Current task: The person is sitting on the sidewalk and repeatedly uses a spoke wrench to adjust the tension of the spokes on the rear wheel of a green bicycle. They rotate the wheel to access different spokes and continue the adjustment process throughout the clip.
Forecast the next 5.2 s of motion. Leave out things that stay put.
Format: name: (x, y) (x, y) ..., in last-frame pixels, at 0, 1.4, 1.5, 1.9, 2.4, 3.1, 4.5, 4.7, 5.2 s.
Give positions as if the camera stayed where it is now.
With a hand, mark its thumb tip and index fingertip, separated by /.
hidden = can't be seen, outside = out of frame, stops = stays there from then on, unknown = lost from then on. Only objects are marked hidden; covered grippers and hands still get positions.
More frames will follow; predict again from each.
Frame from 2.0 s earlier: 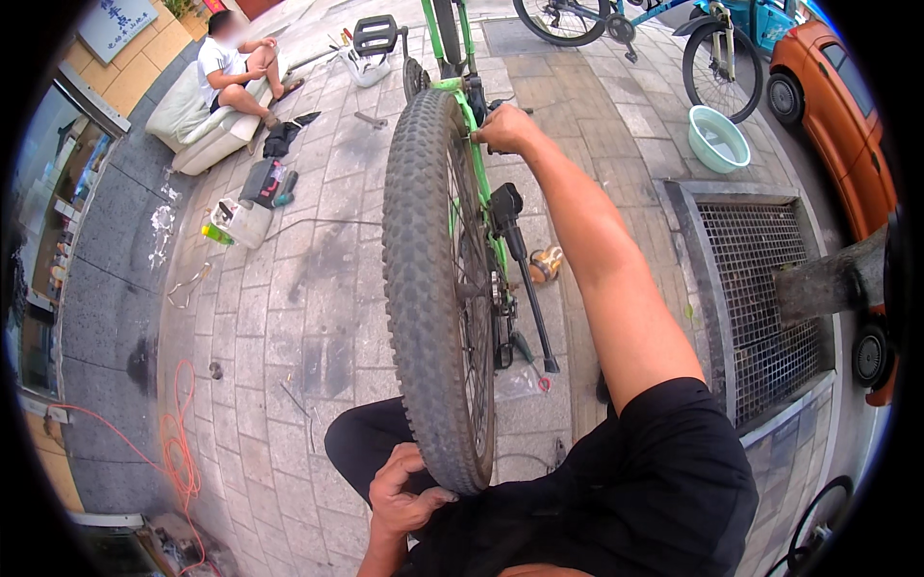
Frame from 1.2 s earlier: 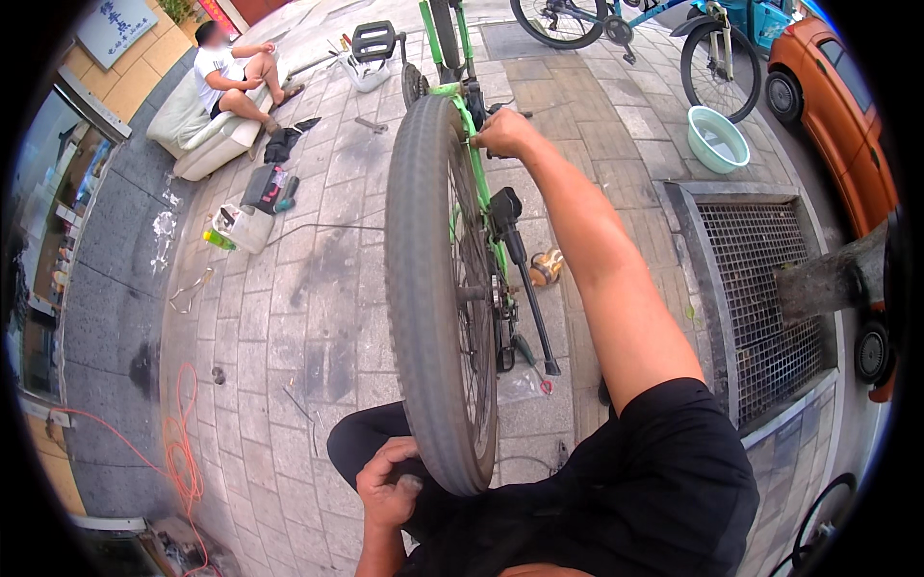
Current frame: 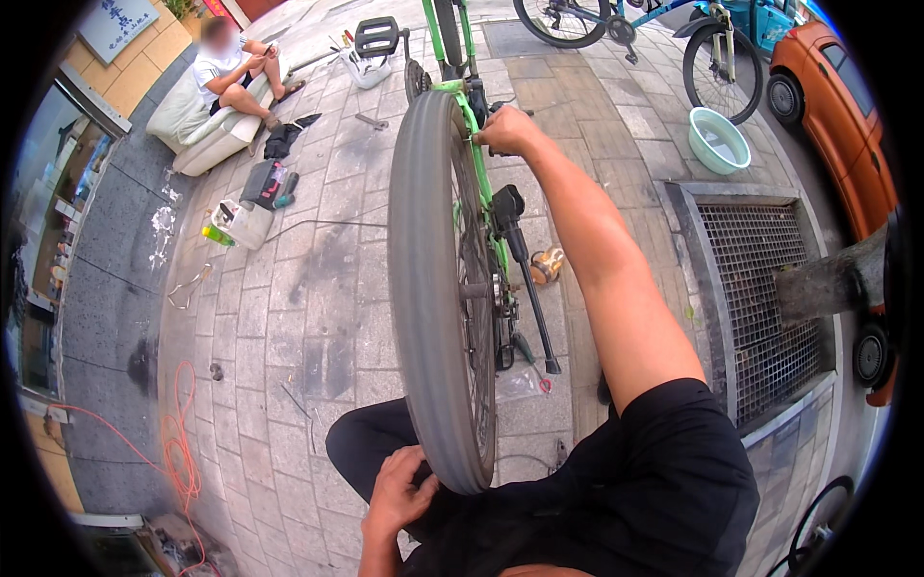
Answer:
left hand: (435, 481)/(433, 455) (436, 477)/(422, 452) (450, 486)/(431, 456) (451, 494)/(446, 467) (444, 491)/(425, 458) (430, 474)/(424, 454) (440, 479)/(425, 451) (459, 496)/(433, 454) (460, 497)/(452, 471)

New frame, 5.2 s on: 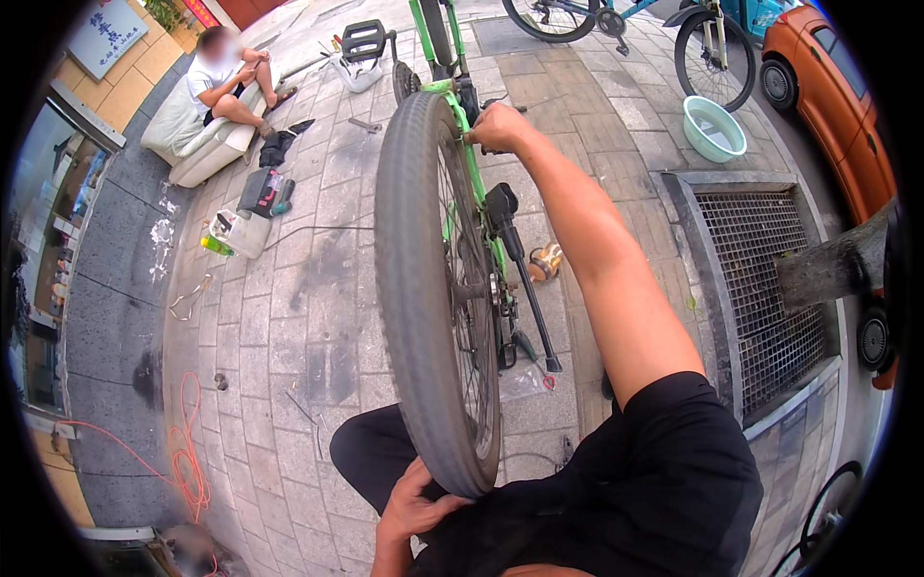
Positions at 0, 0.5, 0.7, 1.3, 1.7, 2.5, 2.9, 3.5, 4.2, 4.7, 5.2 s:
left hand: (466, 498)/(457, 472) (445, 491)/(429, 458) (458, 499)/(438, 460) (426, 463)/(418, 448) (419, 461)/(409, 445) (468, 495)/(445, 466) (465, 489)/(461, 473) (453, 474)/(449, 459) (466, 497)/(457, 474) (464, 491)/(461, 472) (444, 483)/(428, 447)

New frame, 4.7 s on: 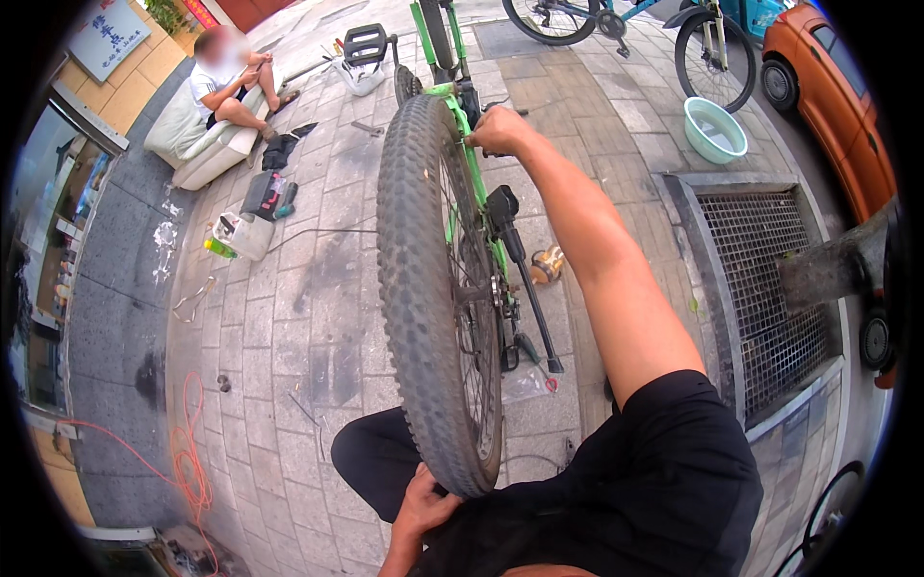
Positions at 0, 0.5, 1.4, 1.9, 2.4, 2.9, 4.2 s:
left hand: (466, 493)/(463, 474) (445, 482)/(429, 447) (466, 495)/(464, 475) (436, 462)/(437, 448) (454, 494)/(437, 462) (429, 477)/(420, 445) (459, 498)/(445, 463)

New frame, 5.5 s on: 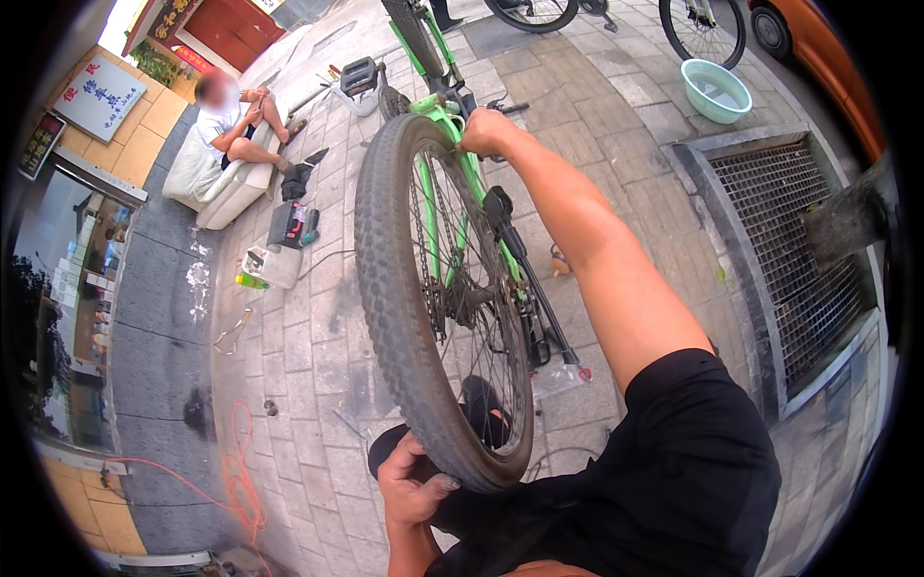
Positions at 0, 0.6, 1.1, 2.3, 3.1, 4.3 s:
rear bicycle wheel with knobby tire: (445, 300) (443, 299) (445, 305) (439, 343) (401, 343) (479, 269)
small red spoke wrench: (585, 374) (585, 374) (585, 374) (585, 374) hidden (526, 379)
thin metal rod: (456, 149) (457, 146) (463, 145) hidden (614, 387) (614, 387)
left hand: (457, 485)/(441, 442) (428, 410)/(426, 394) (416, 330)/(436, 303) (487, 399)/(494, 394) (495, 402)/(503, 419) (518, 372)/(518, 364)
right hand: (463, 149)/(472, 142) (459, 148)/(472, 144) (467, 143)/(473, 136) (612, 374)/(614, 370) (581, 404)/(580, 402) (523, 386)/(518, 381)

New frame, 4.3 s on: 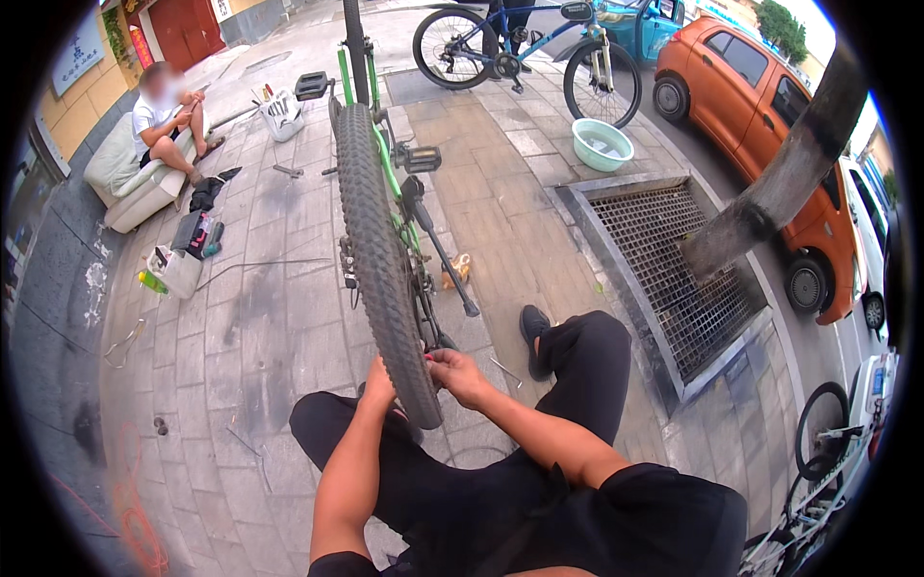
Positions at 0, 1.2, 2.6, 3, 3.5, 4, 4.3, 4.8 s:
rear bicycle wheel with knobby tire: (384, 263) (381, 266) (344, 286) (340, 290) (374, 268) (386, 262) (382, 261) (346, 297)
small red spoke wrench: (429, 358) (422, 367) (411, 371) stops
right hand: (427, 364)/(421, 362) (419, 364)/(410, 364) (415, 380)/(405, 385) (414, 380)/(415, 380) (416, 383)/(422, 389) (414, 376)/(425, 375) (423, 374)/(422, 382) (407, 386)/(423, 381)

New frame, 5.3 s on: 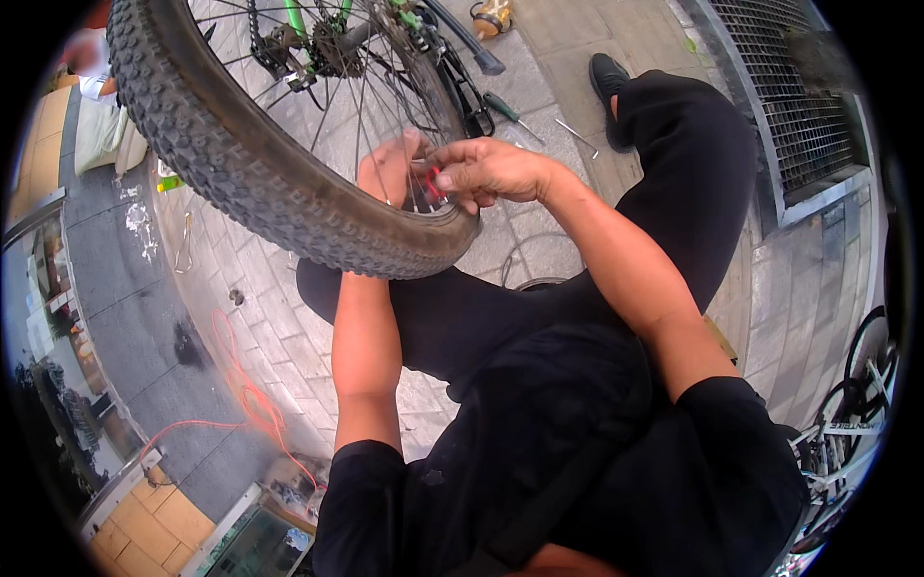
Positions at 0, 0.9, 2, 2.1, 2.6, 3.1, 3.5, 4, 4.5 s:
rear bicycle wheel with knobby tire: (300, 108) (307, 119) (302, 131) (302, 130) (311, 121) (313, 65) (345, 51) (354, 39) (352, 41)
small red spoke wrench: (432, 182) (425, 166) (430, 181) (434, 180) (442, 186) (444, 179) (446, 173) (448, 167) (454, 186)
left hand: (412, 135)/(426, 147) (394, 140)/(431, 142) (392, 141)/(418, 143) (396, 145)/(421, 143) (437, 174)/(442, 168) (443, 172)/(421, 186) (451, 165)/(439, 185) (427, 165)/(435, 164) (433, 170)/(433, 172)
right hand: (441, 182)/(435, 187) (433, 155)/(430, 161) (439, 179)/(433, 176) (440, 183)/(439, 185) (450, 188)/(453, 194) (448, 191)/(451, 195) (450, 186)/(447, 193) (452, 183)/(449, 189) (448, 188)/(452, 197)

